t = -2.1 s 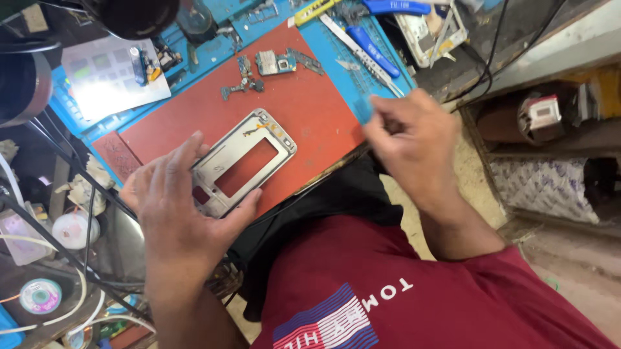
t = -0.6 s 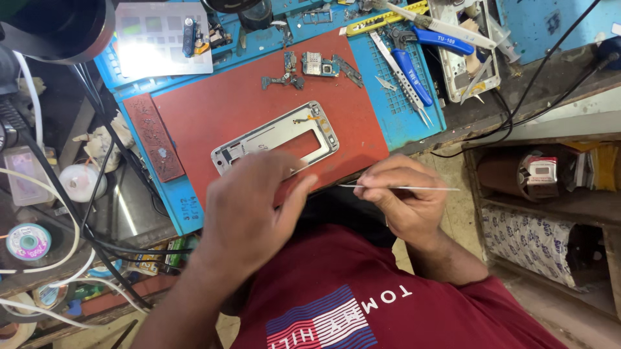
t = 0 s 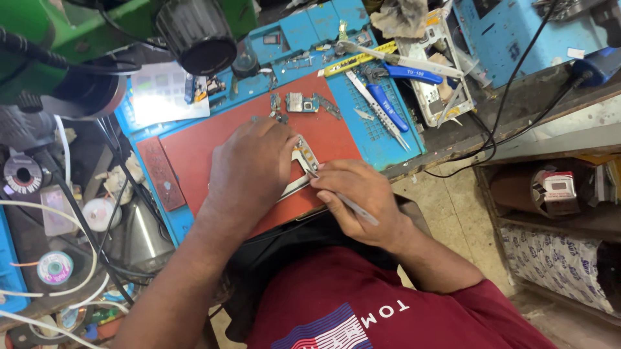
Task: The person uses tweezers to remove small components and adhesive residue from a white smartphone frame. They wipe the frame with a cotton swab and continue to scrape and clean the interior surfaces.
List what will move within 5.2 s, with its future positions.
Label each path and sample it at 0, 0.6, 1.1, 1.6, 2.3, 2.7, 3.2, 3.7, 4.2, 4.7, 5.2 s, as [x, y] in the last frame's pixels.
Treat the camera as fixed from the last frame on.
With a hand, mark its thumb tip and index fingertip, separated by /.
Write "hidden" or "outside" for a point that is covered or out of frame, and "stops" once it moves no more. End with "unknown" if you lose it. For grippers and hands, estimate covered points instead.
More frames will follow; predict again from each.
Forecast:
thin metal tweezers: [343, 200] [340, 197] [344, 196] [330, 166] [326, 168] [335, 149] [336, 157] [333, 167] [333, 162] [368, 156] [324, 146]
left hand: [293, 140]/[290, 140] [287, 134]/[281, 133] [286, 131]/[283, 130] [278, 136]/[284, 113] [287, 146]/[283, 107] [288, 164]/[289, 144] [287, 176]/[290, 150] [286, 178]/[288, 148] [287, 178]/[289, 147] [286, 174]/[289, 145] [286, 172]/[288, 146]
right hand: [321, 193]/[318, 183] [317, 188]/[313, 178] [321, 182]/[318, 171] [310, 160]/[309, 149] [311, 157]/[311, 148] [313, 143]/[317, 138] [313, 149]/[319, 142] [312, 156]/[320, 150] [312, 152]/[317, 145] [334, 141]/[329, 132] [307, 136]/[309, 131]

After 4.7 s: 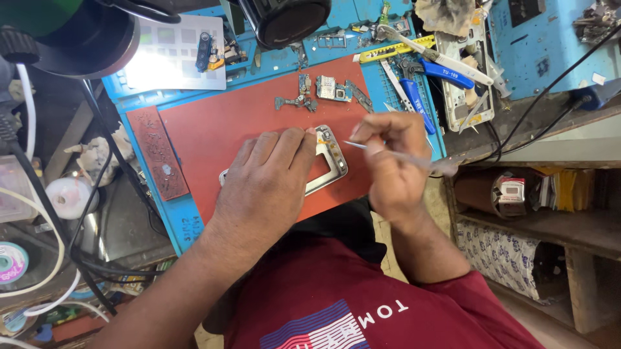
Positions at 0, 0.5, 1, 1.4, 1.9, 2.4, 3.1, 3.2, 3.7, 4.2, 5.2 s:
thin metal tweezers: [400, 157] [345, 138] [489, 118] [359, 149] [332, 135] [490, 128] [432, 196] [417, 206] [364, 255] [375, 248] [373, 233]
left hand: [303, 166]/[310, 134] [304, 164]/[310, 135] [305, 164]/[310, 134] [309, 159]/[311, 134] [307, 158]/[309, 135] [309, 163]/[315, 129] [328, 181]/[328, 123] [342, 203]/[333, 147] [330, 263]/[305, 258] [324, 261]/[316, 255] [308, 247]/[320, 245]
right hand: [363, 137]/[360, 126] [327, 126]/[331, 120] [465, 94]/[462, 118] [346, 143]/[343, 127] [331, 132]/[336, 124] [481, 110]/[471, 130] [441, 192]/[393, 181] [422, 208]/[376, 197] [344, 269]/[340, 256] [348, 264]/[347, 254] [344, 242]/[344, 240]

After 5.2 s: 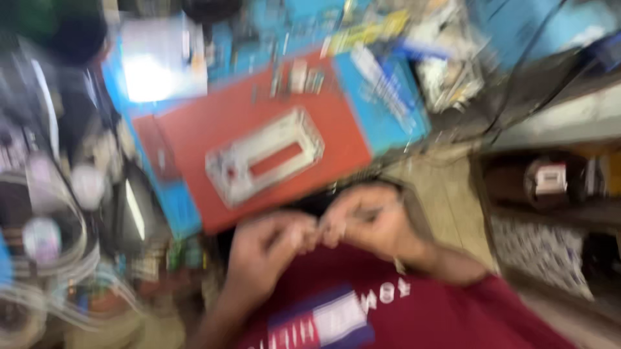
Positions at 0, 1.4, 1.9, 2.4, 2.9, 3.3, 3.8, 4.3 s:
white smartphone frame: [265, 157] [265, 157] [265, 157] [265, 157] [262, 154] [245, 154] [247, 160] [241, 156]
thin metal tweezers: [361, 215] [385, 183] [379, 175] [374, 171] [351, 141] [336, 159] [321, 161] [343, 181]
left hand: [299, 231]/[312, 230] outside unknown
right hand: [333, 226]/[333, 224] [363, 185]/[363, 178] [355, 175]/[356, 166] [352, 172]/[352, 163] [323, 139]/[322, 126] [312, 152]/[308, 140] [300, 155]/[294, 142] [313, 172]/[314, 165]

